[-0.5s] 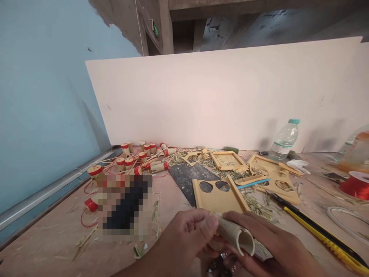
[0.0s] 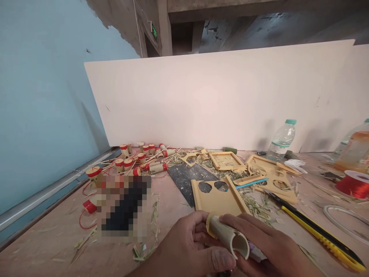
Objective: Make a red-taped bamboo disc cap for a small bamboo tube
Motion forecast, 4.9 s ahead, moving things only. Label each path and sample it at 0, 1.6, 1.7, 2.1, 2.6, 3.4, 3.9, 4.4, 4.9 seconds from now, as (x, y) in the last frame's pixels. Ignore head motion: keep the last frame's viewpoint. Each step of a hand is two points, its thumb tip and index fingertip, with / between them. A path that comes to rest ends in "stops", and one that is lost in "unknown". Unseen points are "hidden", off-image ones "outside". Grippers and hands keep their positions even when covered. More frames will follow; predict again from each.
small bamboo tube: (229, 236) (228, 239) (227, 236) (222, 233) (231, 250) hidden hidden (199, 249) (199, 248)
round yellow disc cap: (210, 224) (210, 225) (210, 224) (234, 222) (226, 218) (215, 228) (208, 234) (202, 230) (203, 229)
pink thread snips: (225, 271) (225, 271) (225, 271) (225, 271) (225, 271) (268, 229) (281, 243) stops
left hand: (241, 263)/(225, 234) (241, 269)/(228, 233) (240, 264)/(229, 233) (215, 253)/(241, 229) outside/(241, 225) (195, 245)/(222, 223) (178, 252)/(214, 227) (187, 248)/(200, 206) (200, 234)/(199, 201)
right hand: (237, 246)/(214, 227) (237, 249)/(211, 226) (234, 250)/(211, 225) (252, 204)/(237, 204) (231, 266)/(228, 262) (241, 219)/(255, 234) (213, 229)/(206, 220) (204, 229)/(204, 219) (201, 230)/(200, 226)

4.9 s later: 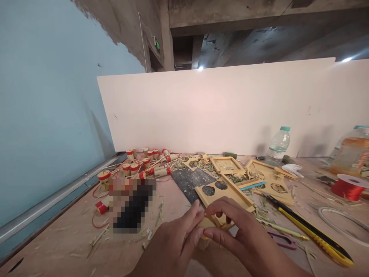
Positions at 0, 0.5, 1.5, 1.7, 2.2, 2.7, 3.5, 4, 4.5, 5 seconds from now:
left hand: (204, 230)/(202, 202) (206, 223)/(206, 205) (202, 228)/(211, 218) (203, 227)/(212, 227) (206, 220)/(218, 237) (201, 225)/(209, 235) (208, 231)/(208, 238) (207, 230)/(205, 248) (206, 230)/(199, 249) (205, 237)/(211, 237)
right hand: (204, 226)/(204, 223) (202, 227)/(207, 237) (215, 233)/(203, 221) (215, 231)/(202, 213) (214, 230)/(197, 220) (211, 229)/(199, 226) (212, 227)/(203, 237) (213, 229)/(200, 225) (215, 230)/(200, 218) (215, 233)/(206, 229)

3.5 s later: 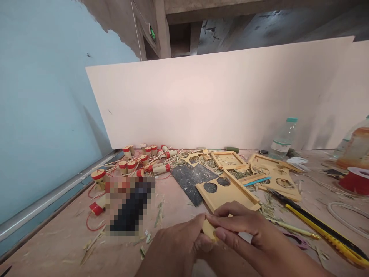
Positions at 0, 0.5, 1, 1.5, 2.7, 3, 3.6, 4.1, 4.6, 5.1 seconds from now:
left hand: (211, 234)/(211, 239) (211, 232)/(208, 250) (209, 233)/(202, 253) (208, 240)/(214, 239) (193, 246)/(210, 214) (203, 242)/(208, 215) (209, 239)/(213, 223) (196, 241)/(209, 215) (205, 239)/(215, 218) (208, 227)/(220, 222)
right hand: (215, 229)/(206, 241) (217, 233)/(202, 227) (219, 231)/(203, 220) (219, 235)/(209, 231) (213, 234)/(215, 247) (210, 230)/(211, 231) (212, 235)/(213, 234) (212, 235)/(211, 233) (214, 233)/(215, 237) (213, 235)/(214, 240)

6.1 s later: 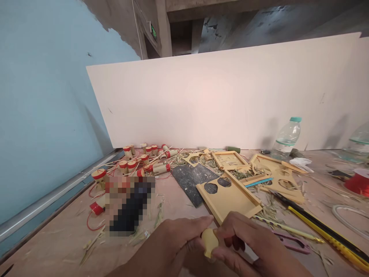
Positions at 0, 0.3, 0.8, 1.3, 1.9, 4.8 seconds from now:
round yellow disc cap: (209, 242) (210, 244) (211, 244) (212, 241) (212, 241) (210, 252)
left hand: (208, 239)/(221, 245) (217, 258)/(219, 245) (203, 240)/(219, 249) (209, 242)/(215, 247) (205, 248)/(215, 231) outside/(223, 237)
right hand: (217, 245)/(225, 254) (221, 249)/(230, 257) (215, 250)/(206, 235) (218, 252)/(201, 221) (227, 251)/(203, 220) unknown

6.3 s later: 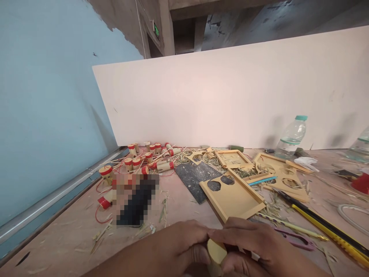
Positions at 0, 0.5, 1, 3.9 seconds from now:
left hand: (212, 256)/(223, 265) (235, 243)/(251, 240) (220, 242)/(223, 217) (215, 258)/(219, 246)
right hand: (214, 263)/(207, 253) (213, 263)/(213, 263) (223, 259)/(215, 244) (224, 254)/(213, 246)

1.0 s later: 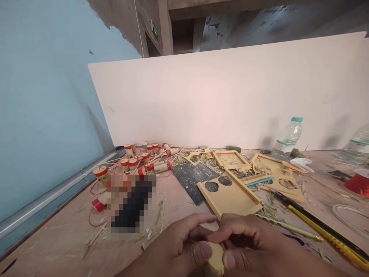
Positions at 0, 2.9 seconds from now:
left hand: (218, 245)/(221, 219) (213, 261)/(217, 249)

